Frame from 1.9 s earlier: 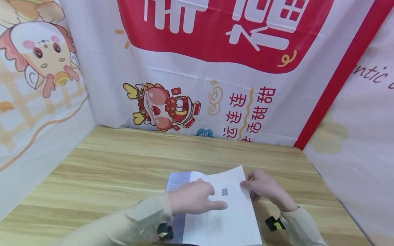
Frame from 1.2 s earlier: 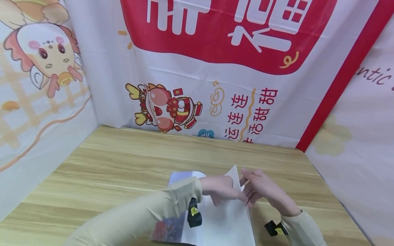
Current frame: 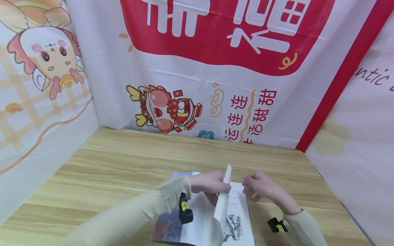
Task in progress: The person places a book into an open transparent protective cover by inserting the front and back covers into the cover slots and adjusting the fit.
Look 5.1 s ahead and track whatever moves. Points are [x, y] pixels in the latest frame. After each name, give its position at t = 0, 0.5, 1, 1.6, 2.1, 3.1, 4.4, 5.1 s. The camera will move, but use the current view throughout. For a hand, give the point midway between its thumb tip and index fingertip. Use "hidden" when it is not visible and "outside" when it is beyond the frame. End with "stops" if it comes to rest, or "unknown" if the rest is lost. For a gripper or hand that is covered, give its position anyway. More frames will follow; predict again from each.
paperback book with blue cover: [211, 215] [206, 209] [205, 208] [199, 207] [199, 206] [193, 206] stops
left hand: [226, 192] [209, 186] [203, 186] [186, 176] [185, 175] [188, 169] [164, 184] [166, 186]
right hand: [240, 183] [239, 190] [239, 190] [234, 188] [230, 184] [203, 186] [209, 206] [207, 208]

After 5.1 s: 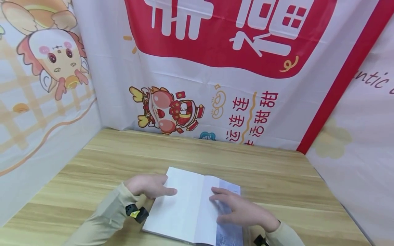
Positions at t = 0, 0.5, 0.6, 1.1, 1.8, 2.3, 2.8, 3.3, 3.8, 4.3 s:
paperback book with blue cover: [197, 208] [196, 208] [196, 208] [200, 210] [205, 208] [204, 207] [202, 206] [198, 208] stops
left hand: [169, 186] [174, 184] [177, 184] [191, 191] [198, 193] [199, 191] [200, 190] [199, 189] stops
right hand: [210, 208] [211, 210] [211, 210] [222, 196] [230, 180] [226, 180] [221, 184] [216, 191] stops

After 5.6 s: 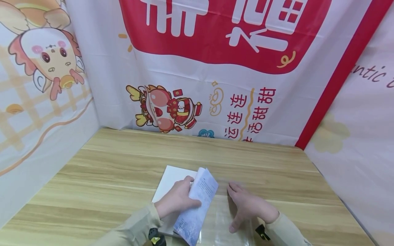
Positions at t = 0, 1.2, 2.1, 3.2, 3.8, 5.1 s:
transparent plastic book cover: [227, 219] [228, 220] [233, 224] hidden [233, 226] [235, 226]
left hand: [194, 191] [200, 200] [206, 203] [204, 208] [203, 207] [196, 197]

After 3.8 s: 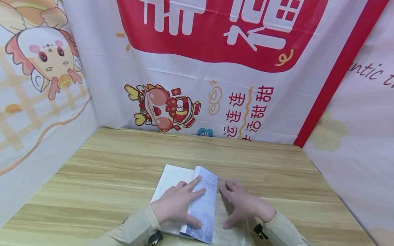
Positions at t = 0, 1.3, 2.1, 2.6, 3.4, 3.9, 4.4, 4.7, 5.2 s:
left hand: [202, 205] [195, 195] [196, 197] [195, 200] [194, 204] [195, 203] stops

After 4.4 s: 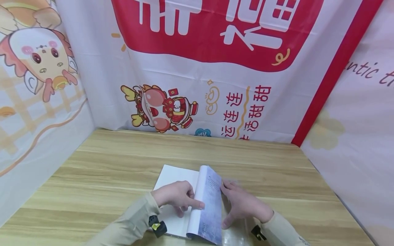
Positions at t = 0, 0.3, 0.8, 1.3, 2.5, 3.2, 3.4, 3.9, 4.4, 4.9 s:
left hand: [193, 205] [194, 204] [194, 203] [195, 203] [201, 194] [199, 186] [199, 186] [202, 189] [201, 184] [201, 186]

